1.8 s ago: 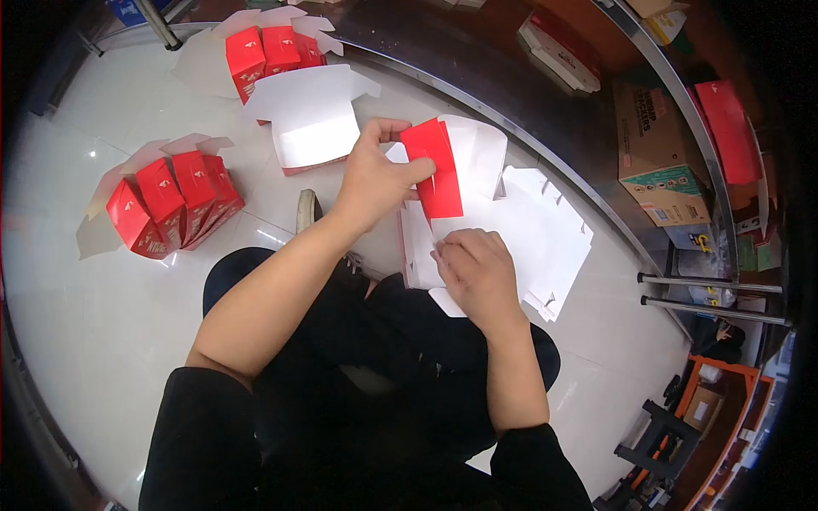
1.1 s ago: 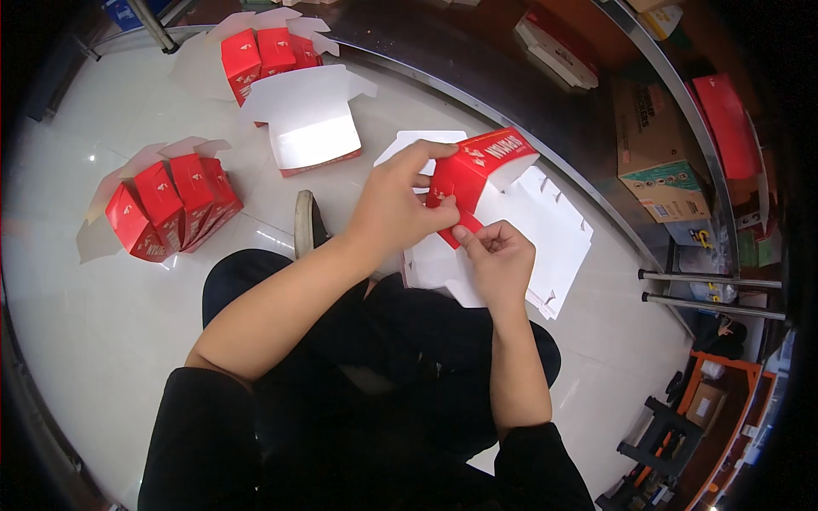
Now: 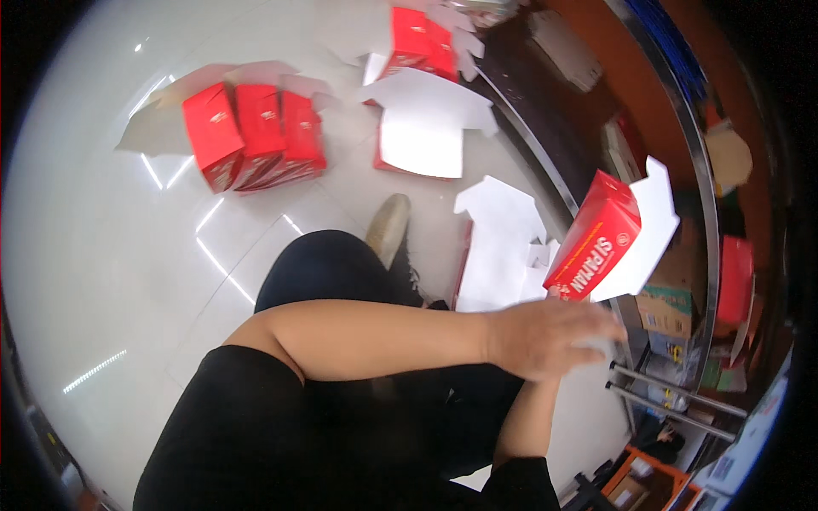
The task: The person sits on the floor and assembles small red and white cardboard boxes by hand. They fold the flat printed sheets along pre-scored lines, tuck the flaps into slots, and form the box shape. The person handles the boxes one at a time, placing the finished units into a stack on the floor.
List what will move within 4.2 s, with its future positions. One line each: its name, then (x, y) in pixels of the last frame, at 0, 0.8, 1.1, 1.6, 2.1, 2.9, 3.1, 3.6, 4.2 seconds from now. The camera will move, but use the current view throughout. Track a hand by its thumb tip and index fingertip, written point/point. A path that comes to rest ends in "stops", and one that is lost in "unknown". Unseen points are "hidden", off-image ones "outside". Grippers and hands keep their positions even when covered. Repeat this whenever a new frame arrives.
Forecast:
red and white cardboard box: (607, 236) (436, 122) (433, 128) stops
red and white cardboard box: (498, 249) (498, 249) (498, 249) (561, 261) (564, 269) (552, 296) (564, 294) stops
left hand: (577, 366)/(601, 351) (593, 362)/(587, 357) (582, 359)/(587, 348) (547, 291)/(534, 275) (547, 275)/(546, 277) (543, 294)/(548, 273) (539, 307)/(554, 273) (538, 297)/(556, 262) (540, 303)/(566, 269)
right hand: (554, 277)/(565, 262) (460, 184)/(462, 159) (477, 235)/(508, 223) (567, 276)/(564, 276) (553, 291)/(552, 278) (569, 302)/(571, 291) (586, 307)/(583, 295) (568, 304)/(582, 298) (580, 303)/(579, 291)

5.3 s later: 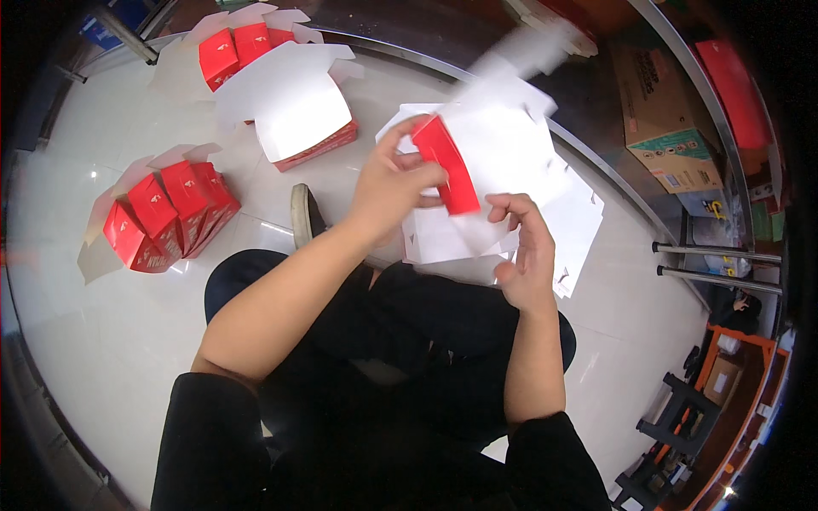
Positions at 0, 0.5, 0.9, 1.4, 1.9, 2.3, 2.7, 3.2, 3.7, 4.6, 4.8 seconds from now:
red and white cardboard box: (479, 153) (471, 155) (484, 165) (469, 171) (494, 181) (497, 200) (488, 209) (490, 193) (469, 163) (442, 164) (446, 173)
left hand: (444, 172)/(429, 125) (448, 180)/(426, 152) (458, 198)/(436, 144) (481, 225)/(416, 115) (484, 236)/(483, 165) (470, 232)/(489, 187) (474, 236)/(483, 173) (467, 221)/(482, 166) (471, 227)/(487, 166) (418, 139)/(386, 107) (430, 152)/(401, 107)
right hand: (471, 253)/(494, 202) (493, 215)/(500, 207) (476, 215)/(482, 206) (497, 216)/(528, 182) (544, 200)/(522, 180) (575, 205)/(560, 202) (534, 203)/(528, 195) (523, 215)/(538, 215) (508, 201)/(514, 199) (439, 238)/(442, 231) (447, 227)/(450, 228)

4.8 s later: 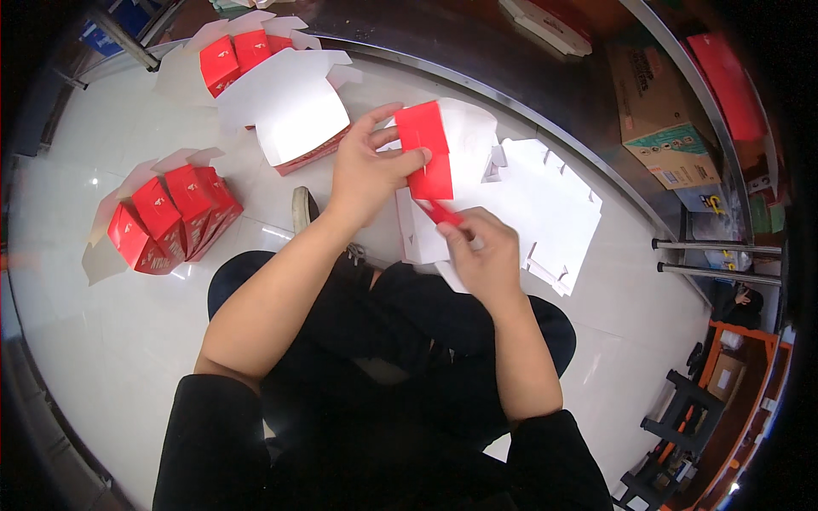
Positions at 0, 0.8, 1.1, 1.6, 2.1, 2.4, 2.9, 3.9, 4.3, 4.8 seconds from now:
red and white cardboard box: (444, 172) (479, 158) (477, 115) (296, 108) (285, 111) stops
red and white cardboard box: (422, 236) (422, 236) (422, 236) (422, 236) (422, 236) (437, 198) (486, 185) (490, 192) (487, 191) (539, 195)
left hand: (427, 152)/(399, 110) (463, 206)/(477, 146) (505, 256)/(526, 194) (511, 336)/(545, 291) (515, 332)/(550, 274) (500, 256)/(516, 203) (488, 214)/(458, 164) (450, 181)/(454, 180) (460, 211)/(458, 207) (428, 190)/(426, 177)
right hand: (445, 225)/(448, 227) (479, 209)/(494, 197) (532, 189)/(519, 165) (365, 130)/(361, 113) (394, 166)/(416, 142) (446, 198)/(455, 200) (508, 170)/(515, 196) (459, 202)/(479, 174) (481, 189)/(510, 157) (500, 173)/(509, 166)

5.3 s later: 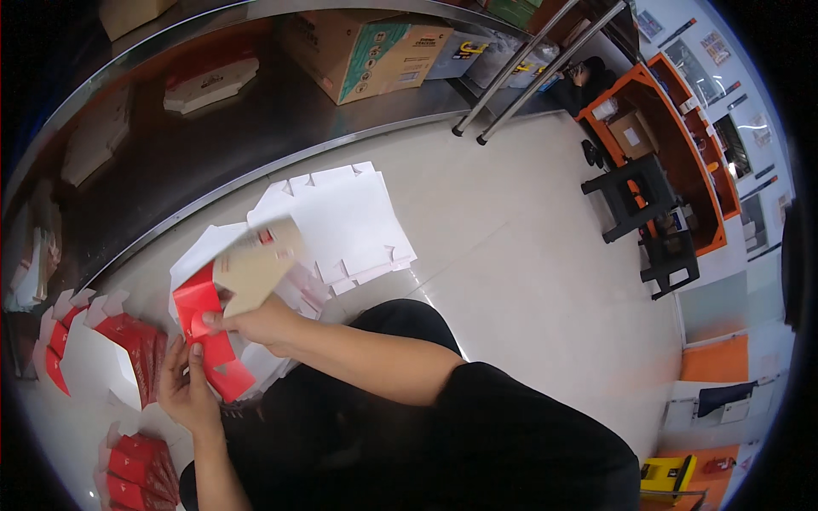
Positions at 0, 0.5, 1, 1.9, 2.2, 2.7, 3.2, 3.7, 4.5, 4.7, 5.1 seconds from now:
red and white cardboard box: (230, 300) (208, 300) (211, 297) (222, 298) (202, 292) (194, 288) (206, 292) (209, 308) (249, 322) (250, 320) (214, 290)
left hand: (194, 350)/(177, 336) (195, 356)/(170, 333) (200, 346)/(173, 329) (224, 350)/(174, 303) (182, 336)/(145, 309) (195, 336)/(167, 324) (206, 339)/(157, 312) (219, 341)/(146, 309) (245, 352)/(204, 310) (241, 352)/(207, 311) (212, 346)/(179, 313)
right hand: (208, 312)/(209, 289) (202, 336)/(198, 327) (209, 322)/(217, 313) (225, 332)/(222, 312) (220, 355)/(207, 328) (221, 326)/(211, 321) (216, 333)/(210, 329) (220, 350)/(198, 287) (221, 302)/(219, 298) (227, 284)/(231, 278) (228, 282)/(230, 276)

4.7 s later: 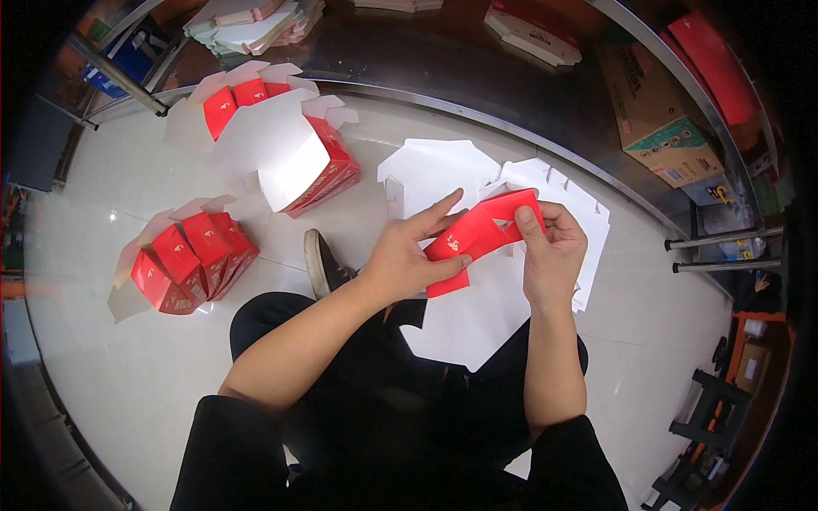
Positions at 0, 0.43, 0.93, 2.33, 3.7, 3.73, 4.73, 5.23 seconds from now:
red and white cardboard box: (478, 243) (469, 194) (457, 221) (467, 192) (280, 160) stops
red and white cardboard box: (435, 179) (435, 179) (435, 179) (435, 179) (435, 179) (435, 179) (479, 209) (487, 201)
left hand: (463, 260)/(465, 205) (441, 233)/(446, 184) (446, 232)/(435, 189) (432, 223)/(441, 170) (473, 351)/(471, 331) (472, 348)/(473, 326) (474, 217)/(464, 212) (449, 223)/(451, 220)
right hand: (518, 208)/(518, 206) (520, 208)/(518, 204) (469, 214)/(476, 212) (452, 242)/(464, 245) (331, 181)/(321, 169) (336, 183)/(331, 167) (506, 221)/(509, 225) (463, 236)/(477, 209)

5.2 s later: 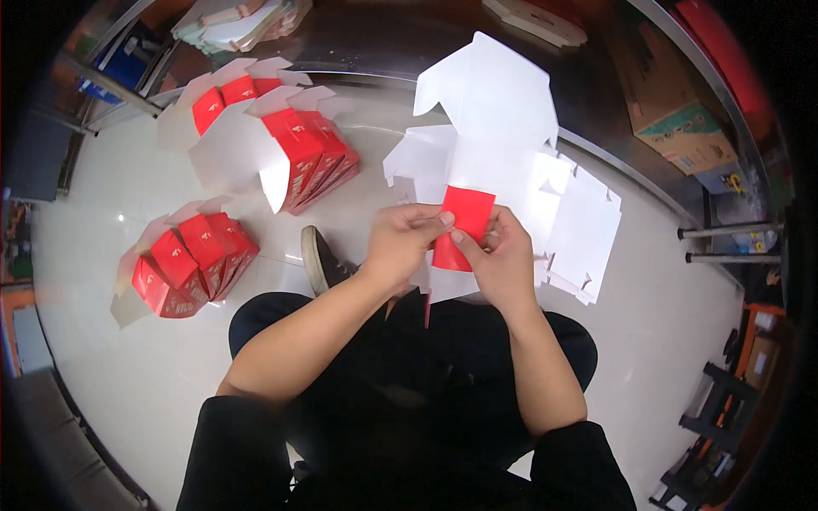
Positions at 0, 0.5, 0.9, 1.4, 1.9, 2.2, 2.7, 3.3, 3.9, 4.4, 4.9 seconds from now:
red and white cardboard box: (486, 192) (478, 216) (492, 221) (486, 215) (489, 210) (475, 215) (487, 207) (442, 168) (462, 175) (467, 181) (478, 157)
left hand: (446, 217)/(449, 213) (443, 230)/(442, 223) (461, 255)/(460, 206) (464, 251)/(445, 175) (446, 240)/(444, 181) (435, 240)/(435, 189) (434, 235)/(414, 187) (408, 199)/(384, 144) (429, 219)/(404, 155) (437, 230)/(423, 152) outside
right hand: (461, 230)/(476, 201) (510, 207)/(509, 203) (527, 207)/(528, 207) (464, 230)/(479, 218) (503, 221)/(504, 211) (493, 226)/(503, 209) (449, 237)/(462, 223) (453, 254)/(468, 214) (468, 233)/(471, 233) (459, 227)/(464, 215) (479, 171)/(482, 163)

